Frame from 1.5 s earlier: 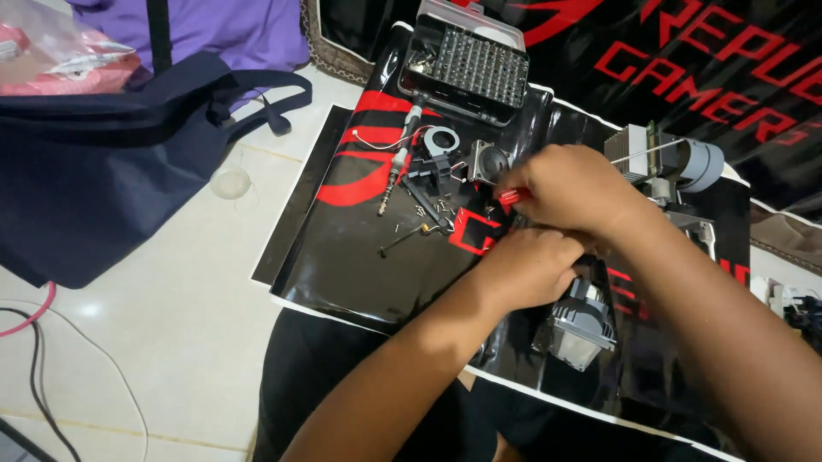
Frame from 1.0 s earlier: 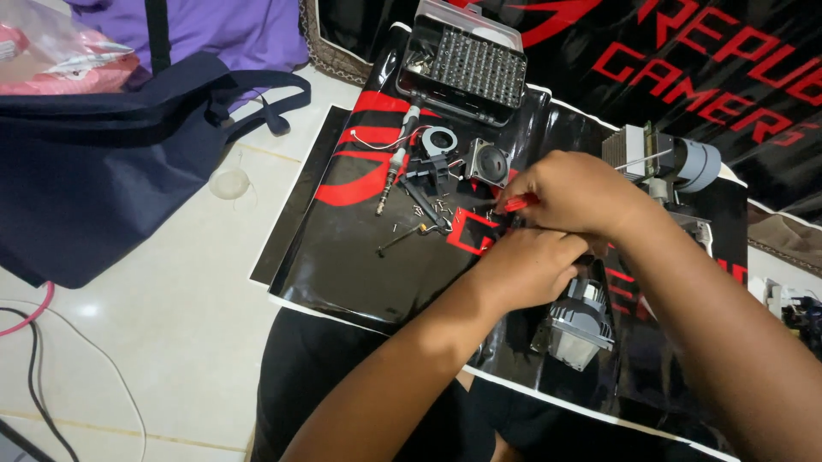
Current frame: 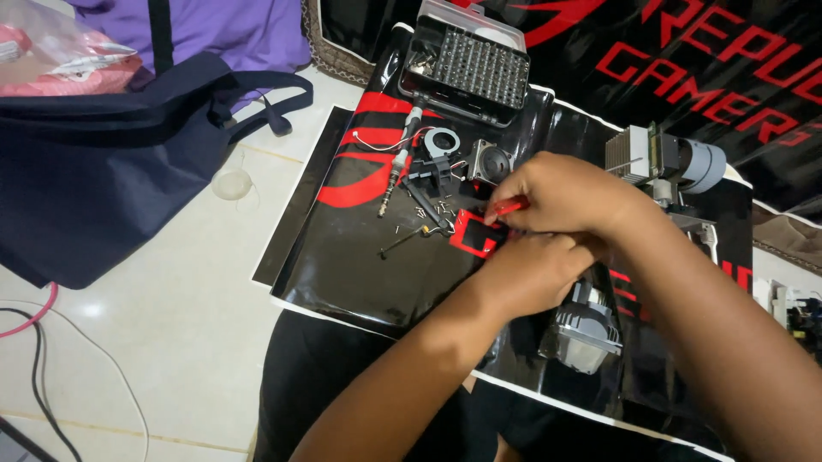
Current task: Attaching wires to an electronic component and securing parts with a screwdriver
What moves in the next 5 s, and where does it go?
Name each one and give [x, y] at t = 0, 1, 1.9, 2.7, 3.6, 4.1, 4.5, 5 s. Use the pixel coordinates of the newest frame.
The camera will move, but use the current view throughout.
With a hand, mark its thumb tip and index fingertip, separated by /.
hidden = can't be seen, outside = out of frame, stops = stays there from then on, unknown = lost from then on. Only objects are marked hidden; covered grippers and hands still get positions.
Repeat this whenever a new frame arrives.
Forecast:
red-handled screwdriver: [512, 205] [491, 212] [464, 220] [681, 280] [634, 288] [634, 298] [631, 302] [703, 292]
left hand: [574, 271]/[572, 268] [574, 271]/[562, 283] [565, 284]/[550, 284] [601, 285]/[614, 251] [588, 275]/[597, 245] [588, 277]/[600, 247] [593, 279]/[604, 248] [601, 280]/[615, 250]
right hand: [510, 226]/[500, 221] [490, 229]/[493, 216] [470, 233]/[473, 224] [646, 284]/[650, 264] [622, 277]/[623, 272] [624, 278]/[634, 281] [619, 283]/[631, 285] [702, 288]/[672, 262]

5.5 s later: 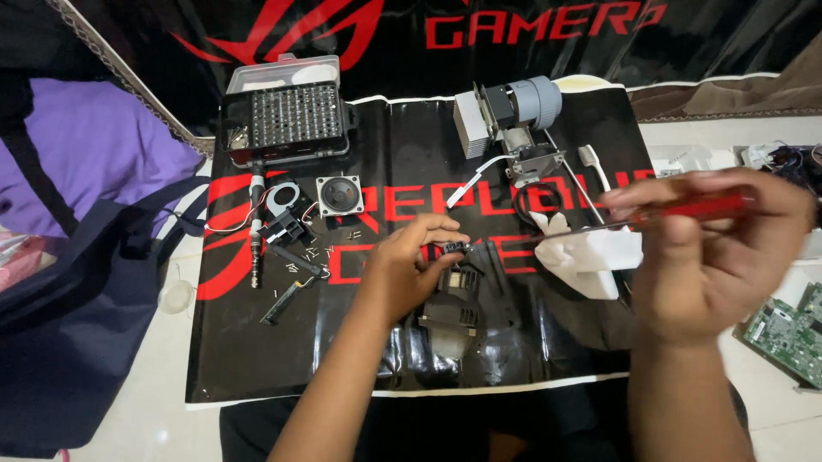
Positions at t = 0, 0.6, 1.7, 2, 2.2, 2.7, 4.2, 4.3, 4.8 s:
red-handled screwdriver: [649, 218] [590, 217] [591, 210] [570, 206] [554, 203] [527, 173] [489, 176] [493, 170] [517, 176]
right hand: [677, 216]/[716, 183] [611, 209]/[641, 184] [594, 197]/[646, 182] [559, 208]/[607, 171] [548, 207]/[632, 156] [546, 178]/[587, 145] [484, 182]/[524, 147] [498, 178]/[526, 144] [528, 181]/[567, 157]

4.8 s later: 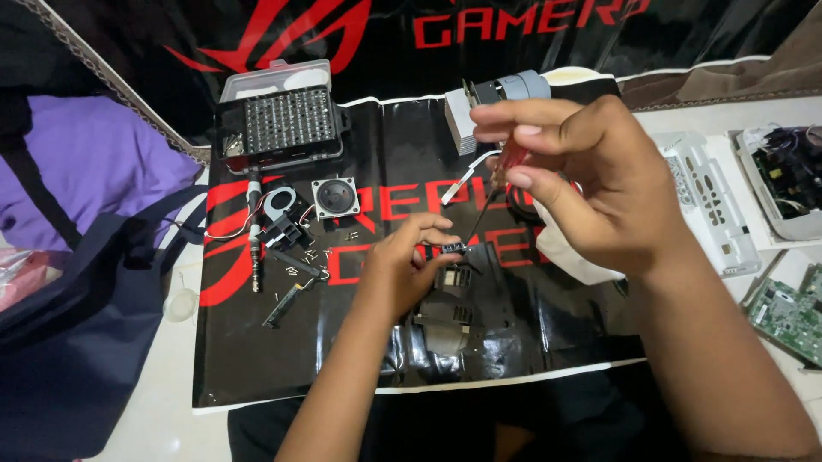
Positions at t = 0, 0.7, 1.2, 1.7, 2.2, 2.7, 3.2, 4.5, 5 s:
red-handled screwdriver: [503, 173] [484, 197] [478, 200] [467, 230] [478, 196] [547, 176] [562, 192] [497, 232] [484, 222]
left hand: [452, 262]/[443, 223] [452, 260]/[441, 225] [450, 261]/[440, 227] [452, 261]/[440, 230] [452, 258]/[441, 229] [456, 257]/[448, 239] [455, 261]/[453, 242] [475, 338]/[426, 284] [471, 352]/[449, 287]
right hand: [516, 178]/[551, 152] [509, 180]/[521, 146] [493, 173]/[519, 135] [514, 187]/[495, 181] [548, 166]/[525, 149] [586, 179]/[594, 140] [608, 213]/[609, 198] [516, 264]/[508, 238] [469, 269]/[460, 245]

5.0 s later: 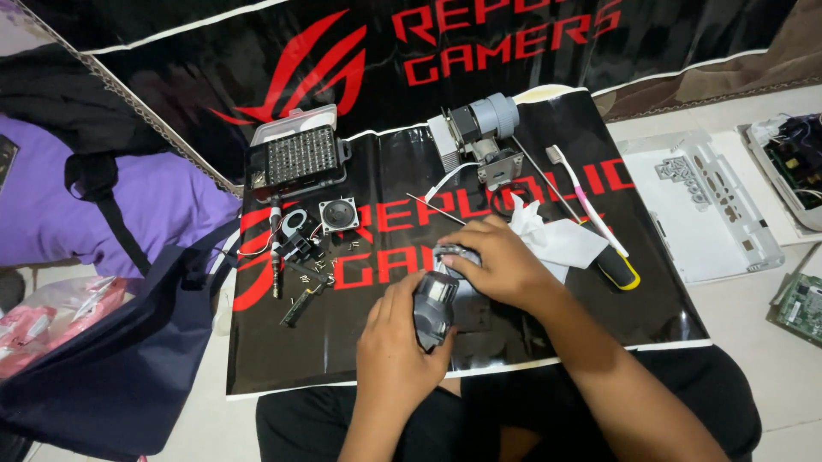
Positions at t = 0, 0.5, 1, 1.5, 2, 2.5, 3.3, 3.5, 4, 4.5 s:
red-handled screwdriver: [452, 217] [452, 217] [452, 217] [452, 217] [452, 217] [452, 217] [499, 240] [539, 216] [475, 152] [439, 168]
dark gray projector lamp module with wired connector: [441, 298] [444, 292] [440, 294] [440, 296] [431, 297] [429, 301] [434, 290] [431, 296] [431, 284] [423, 302]
left hand: [448, 333]/[422, 274] [434, 337]/[426, 280] [421, 340]/[415, 286] [424, 349]/[418, 290] [441, 330]/[400, 271] [442, 322]/[396, 266] [429, 296]/[402, 235] [423, 268]/[422, 225] [425, 258]/[430, 225] [435, 262]/[442, 221]
right hand: [449, 264]/[442, 245] [468, 291]/[440, 242] [460, 285]/[442, 242] [466, 266]/[441, 242] [460, 252]/[444, 247] [453, 259]/[446, 250] [503, 249]/[509, 238] [529, 226]/[532, 199] [491, 141]/[523, 98] [460, 154]/[477, 116]

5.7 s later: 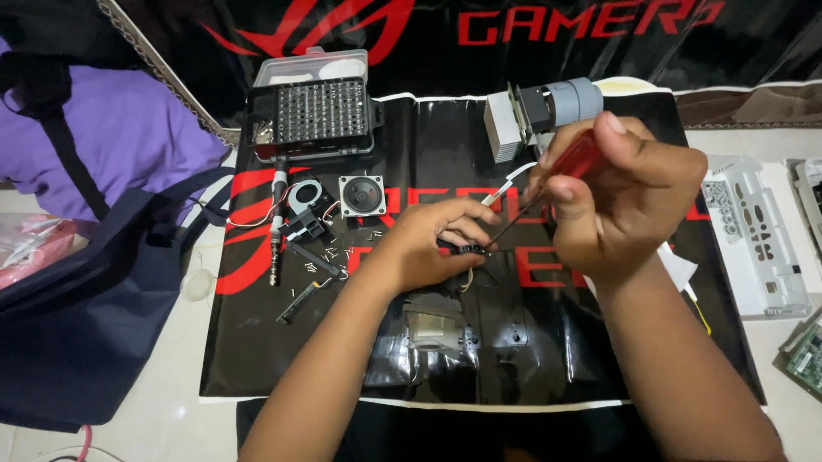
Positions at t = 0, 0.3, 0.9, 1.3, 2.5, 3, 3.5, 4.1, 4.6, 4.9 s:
red-handled screwdriver: [550, 184] [538, 189] [525, 187] [497, 192] [514, 183] [518, 184] [521, 188] [535, 192] [535, 192] [550, 176]
left hand: [476, 266]/[489, 225] [475, 265]/[489, 222] [477, 270]/[486, 210] [470, 271]/[484, 209] [473, 270]/[486, 211] [472, 268]/[484, 209] [472, 268]/[485, 212] [474, 266]/[482, 214] stops
right hand: [547, 171]/[602, 121] [532, 174]/[583, 133] [539, 183]/[557, 130] [510, 166]/[563, 157] [515, 171]/[513, 123] [507, 164]/[512, 113] [511, 151]/[559, 139] [532, 166]/[536, 134] [524, 172]/[529, 154] [527, 197]/[530, 154]

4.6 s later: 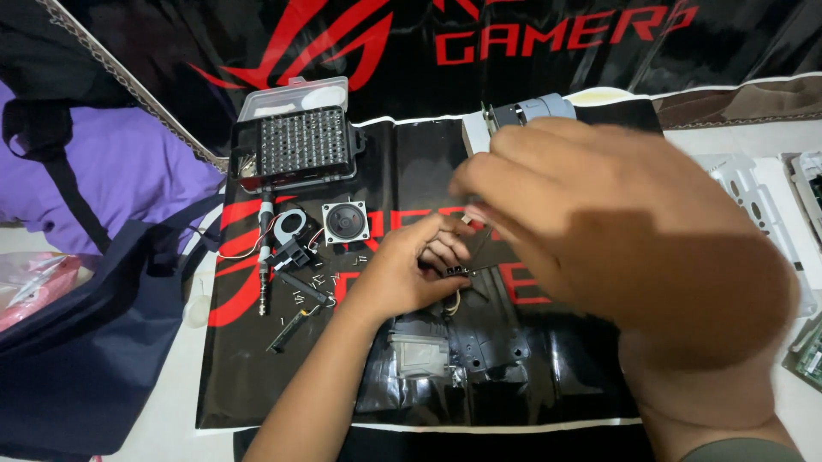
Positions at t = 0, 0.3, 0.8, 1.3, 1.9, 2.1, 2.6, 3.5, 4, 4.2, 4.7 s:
red-handled screwdriver: [487, 234] [501, 218] [509, 210] [529, 212] [515, 226] [499, 231] [499, 232] [485, 247] stops
left hand: [462, 287]/[467, 240] [463, 288]/[462, 242] [465, 289]/[469, 244] [449, 268]/[444, 234] [310, 309]/[299, 291] [313, 303]/[302, 282] [289, 284]/[291, 264] [327, 275]/[326, 258] [332, 268]/[329, 253] [333, 268]/[333, 255] [326, 281]/[329, 257]
right hand: [483, 210]/[486, 192] [488, 233]/[487, 192] [500, 222]/[493, 179] [526, 221]/[517, 158] [529, 240]/[516, 194] [511, 242]/[495, 193] [509, 250]/[491, 198] [483, 266]/[473, 227] [473, 269]/[465, 231] [472, 266]/[463, 233] [478, 268]/[471, 233]

